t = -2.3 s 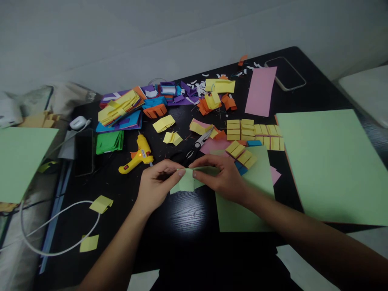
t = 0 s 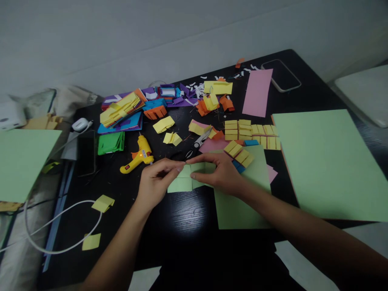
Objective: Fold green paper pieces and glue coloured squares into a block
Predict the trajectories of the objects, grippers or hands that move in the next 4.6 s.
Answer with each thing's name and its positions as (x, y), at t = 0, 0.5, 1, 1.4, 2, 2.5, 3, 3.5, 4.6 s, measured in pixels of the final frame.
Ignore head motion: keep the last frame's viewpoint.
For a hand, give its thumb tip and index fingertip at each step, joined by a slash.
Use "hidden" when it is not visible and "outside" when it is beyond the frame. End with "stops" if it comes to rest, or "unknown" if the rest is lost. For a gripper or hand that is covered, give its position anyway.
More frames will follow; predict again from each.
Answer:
right hand: (191, 175)/(186, 164) (189, 166)/(189, 168) (191, 165)/(190, 168) (190, 168)/(189, 170) (191, 168)/(190, 170) (190, 170)/(190, 167) (189, 171)/(188, 167) (187, 172)/(187, 168) (187, 169)/(187, 169)

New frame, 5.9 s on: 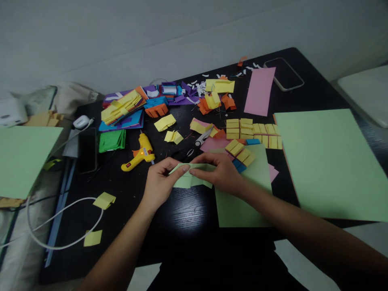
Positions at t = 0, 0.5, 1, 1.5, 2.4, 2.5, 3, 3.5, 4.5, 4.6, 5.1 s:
left hand: (188, 166)/(185, 171) (185, 165)/(186, 170) (187, 166)/(189, 171) (187, 166)/(187, 172) (186, 165)/(186, 170) (184, 162)/(185, 167) (184, 164)/(180, 160) (184, 163)/(179, 157) (187, 167)/(186, 163) stops
right hand: (190, 171)/(189, 166) (190, 170)/(191, 168) (192, 169)/(192, 170) (192, 169)/(192, 171) (191, 171)/(191, 171) (191, 169)/(192, 168) (195, 162)/(190, 152) (188, 168)/(191, 154) (196, 157)/(196, 149) (196, 157)/(197, 148) (200, 156)/(199, 153)

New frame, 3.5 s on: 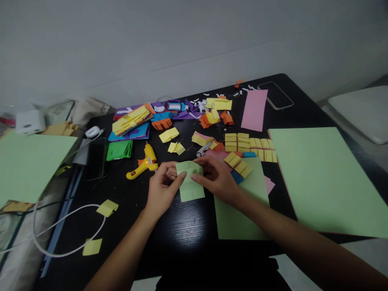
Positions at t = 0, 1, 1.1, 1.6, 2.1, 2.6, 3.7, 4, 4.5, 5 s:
small folded light green paper: (191, 180) (193, 179) (193, 179) (192, 178) (193, 183) (189, 190) (190, 201) (186, 193) (187, 181) (189, 180)
left hand: (186, 173)/(181, 167) (189, 176)/(188, 173) (188, 176)/(188, 173) (188, 176)/(187, 172) (188, 175)/(188, 179) (186, 176)/(187, 181) (192, 188)/(191, 183) (180, 184)/(184, 170) (189, 183)/(187, 178) (190, 180)/(189, 177)
right hand: (190, 178)/(193, 164) (198, 167)/(198, 160) (197, 168)/(198, 159) (201, 167)/(200, 164) (193, 176)/(201, 179) (191, 187)/(193, 186) (190, 199)/(192, 192) (190, 190)/(195, 183) (191, 179)/(197, 177) (194, 179)/(194, 178)

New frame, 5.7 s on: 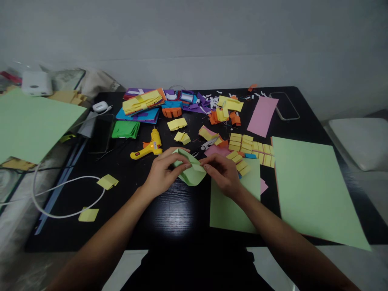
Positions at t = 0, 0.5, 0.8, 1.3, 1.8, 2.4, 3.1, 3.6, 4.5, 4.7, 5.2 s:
small folded light green paper: (190, 167) (189, 168) (191, 168) (192, 167) (193, 167) (194, 158) (193, 160) (194, 169) (196, 165) stops
left hand: (190, 164)/(189, 165) (190, 164)/(189, 165) (190, 166)/(190, 166) (193, 166)/(195, 164) (193, 167)/(193, 162) (183, 157)/(180, 150) (190, 164)/(187, 156) (193, 168)/(186, 152) (197, 169)/(189, 164) stops
right hand: (202, 164)/(200, 166) (197, 172)/(203, 169) (196, 173)/(198, 163) (200, 166)/(197, 159) (199, 166)/(199, 161) (199, 165)/(203, 159) (199, 160)/(207, 150) (193, 176)/(194, 160) (195, 167)/(200, 160) stops

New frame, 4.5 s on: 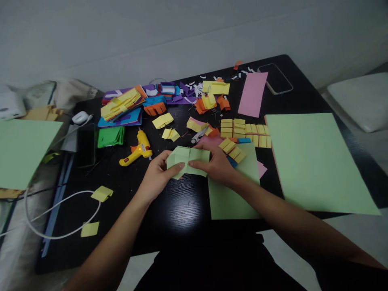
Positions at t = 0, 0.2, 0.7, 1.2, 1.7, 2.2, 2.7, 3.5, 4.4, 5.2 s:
small folded light green paper: (187, 161) (187, 161) (188, 161) (192, 157) (190, 165) (189, 167) stops
left hand: (188, 165)/(180, 162) (186, 164)/(179, 162) (186, 163)/(179, 159) (185, 161)/(179, 160) (181, 157)/(175, 156) stops
right hand: (186, 164)/(192, 155) (187, 163)/(192, 155) (185, 163)/(193, 155) (187, 156)/(196, 149) (185, 168)/(190, 156) (183, 168)/(185, 151) (181, 168)/(187, 158) (184, 163)/(189, 159) stops

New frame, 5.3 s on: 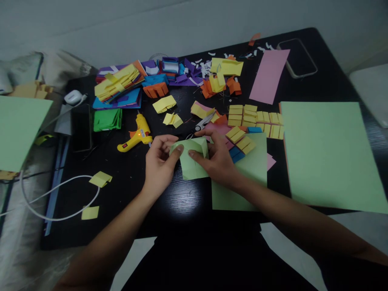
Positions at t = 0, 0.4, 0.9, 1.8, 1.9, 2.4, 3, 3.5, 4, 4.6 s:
left hand: (184, 146)/(177, 141) (178, 144)/(174, 142) (180, 147)/(179, 141) (179, 145)/(181, 146) (182, 145)/(179, 143) (181, 146)/(181, 145) (177, 143)/(178, 146) (177, 140)/(177, 143) (179, 141)/(177, 141) (188, 154)/(184, 141)
right hand: (185, 152)/(196, 137) (185, 155)/(194, 138) (192, 148)/(192, 137) (196, 141)/(196, 140) (193, 143)/(198, 133) (192, 145)/(193, 141) (194, 140)/(194, 144) (195, 139)/(194, 139) (193, 141)/(196, 141) (188, 150)/(191, 142)

